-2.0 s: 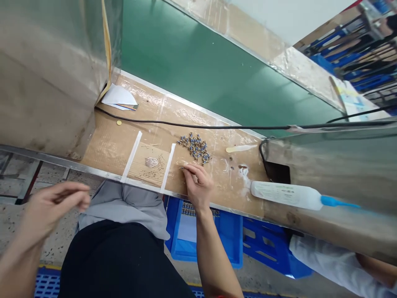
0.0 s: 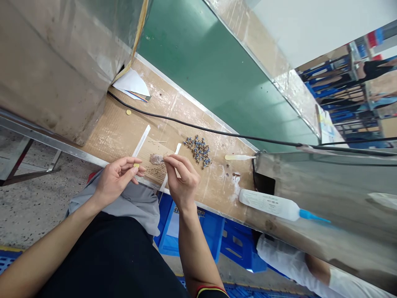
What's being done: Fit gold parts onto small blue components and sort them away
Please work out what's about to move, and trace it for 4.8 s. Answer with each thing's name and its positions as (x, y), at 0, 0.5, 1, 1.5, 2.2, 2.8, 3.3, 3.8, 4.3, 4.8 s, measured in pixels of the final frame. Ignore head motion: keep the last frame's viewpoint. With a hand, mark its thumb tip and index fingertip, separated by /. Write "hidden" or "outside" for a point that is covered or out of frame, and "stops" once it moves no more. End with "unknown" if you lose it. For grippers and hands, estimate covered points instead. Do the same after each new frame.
small gold disc: (136, 166) (136, 166) (136, 165) (138, 166) (143, 173) (143, 173) (143, 173) (143, 173) (144, 172) (147, 175)
small blue and metal component: (161, 159) (166, 159) (165, 158) (168, 160) (168, 165) (164, 162) (162, 163) (165, 161) (165, 161) (168, 170)
left hand: (141, 167)/(142, 162) (141, 166)/(142, 163) (141, 166)/(142, 162) (142, 168)/(143, 162) (146, 176)/(147, 169) (147, 176)/(148, 169) (146, 176)/(148, 169) (146, 177)/(148, 169) (147, 176)/(148, 169) (150, 179)/(152, 171)
right hand: (169, 162)/(162, 160) (172, 162)/(166, 159) (172, 162)/(165, 158) (175, 162)/(169, 159) (173, 166)/(169, 164) (171, 165)/(165, 163) (170, 166)/(163, 163) (172, 164)/(165, 162) (172, 164)/(165, 162) (173, 171)/(171, 170)

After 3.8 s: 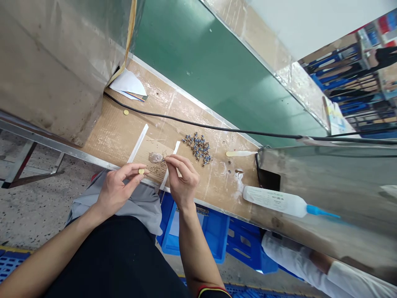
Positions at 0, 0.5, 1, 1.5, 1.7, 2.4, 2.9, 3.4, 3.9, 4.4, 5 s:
small gold disc: (141, 171) (142, 171) (145, 174) (150, 179) (150, 179) (149, 180) (151, 183) (154, 183) (157, 184) (159, 186) (173, 196)
small blue and metal component: (163, 159) (163, 159) (166, 167) (157, 178) (156, 178) (153, 180) (155, 184) (155, 189) (158, 189) (159, 192) (173, 197)
left hand: (145, 175)/(146, 168) (145, 175)/(147, 167) (148, 177)/(151, 169) (151, 182)/(157, 173) (150, 183)/(157, 174) (150, 184)/(157, 174) (151, 185)/(159, 176) (150, 187)/(159, 184) (153, 186)/(159, 180) (153, 187)/(168, 176) (162, 189)/(193, 184)
right hand: (170, 162)/(163, 160) (170, 161)/(163, 160) (171, 169)/(168, 167) (164, 182)/(160, 180) (162, 182)/(159, 180) (162, 185)/(155, 181) (160, 192)/(156, 187) (157, 199)/(155, 199) (166, 190)/(167, 182) (162, 188)/(161, 187) (171, 190)/(173, 189)

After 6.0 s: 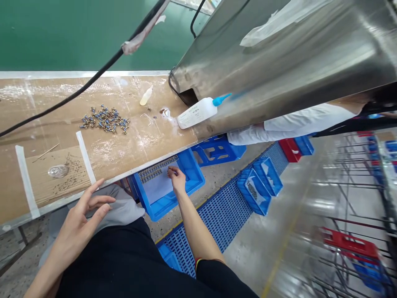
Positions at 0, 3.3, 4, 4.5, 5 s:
small gold disc: hidden hidden outside (28, 218) (35, 208)
right hand: (168, 166)/(168, 167) (109, 159)/(109, 156) (68, 175)/(58, 178) (65, 177)/(55, 180) (63, 177)/(55, 181)

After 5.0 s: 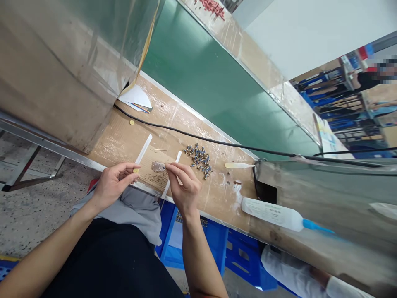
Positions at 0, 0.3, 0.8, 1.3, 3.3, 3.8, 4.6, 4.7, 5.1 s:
small gold disc: (136, 171) (136, 172) (136, 171) (136, 171) (144, 180) (153, 184) (152, 185) (153, 186) (155, 192)
small blue and metal component: (163, 166) (164, 168) (163, 169) (163, 168) (179, 175) (169, 189) (173, 187) (173, 188) (163, 193)
left hand: (139, 174)/(141, 168) (139, 175)/(141, 168) (140, 175)/(142, 168) (140, 176)/(141, 168) (150, 185)/(147, 173) (155, 189)/(157, 178) (155, 187)/(159, 180) (154, 187)/(160, 181) (154, 194)/(166, 185)
right hand: (170, 170)/(164, 167) (170, 171)/(164, 169) (169, 172)/(162, 170) (169, 172)/(163, 169) (176, 176)/(178, 171) (174, 190)/(176, 191) (175, 186)/(174, 183) (177, 188)/(177, 184) (169, 194)/(170, 193)

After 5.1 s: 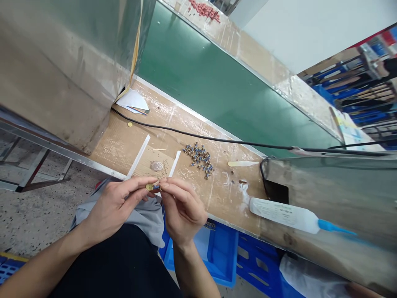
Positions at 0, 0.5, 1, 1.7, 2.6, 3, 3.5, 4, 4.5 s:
small gold disc: (150, 187) (148, 188) (148, 188) hidden hidden (153, 191) (158, 193) (166, 194) hidden
small blue and metal component: (156, 188) (154, 189) (153, 189) (149, 191) (148, 193) (153, 196) (158, 200) (166, 202) hidden
left hand: (149, 189)/(160, 181) (147, 191)/(159, 182) (146, 190)/(159, 180) (143, 194)/(159, 182) (143, 192)/(152, 191) (150, 192)/(154, 192) (152, 193)/(159, 195) (160, 194)/(162, 199) (184, 200)/(177, 197)
right hand: (163, 189)/(161, 187) (160, 190)/(157, 187) (161, 190)/(155, 187) (157, 199)/(151, 195) (149, 204)/(147, 203) (155, 206)/(153, 205) (161, 195)/(163, 193) (171, 195)/(172, 196) (186, 208)/(186, 201)

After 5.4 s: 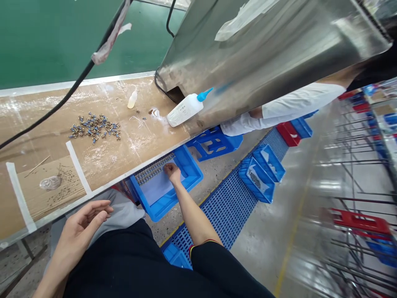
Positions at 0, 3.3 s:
right hand: (164, 164)/(165, 164) (85, 171)/(83, 171)

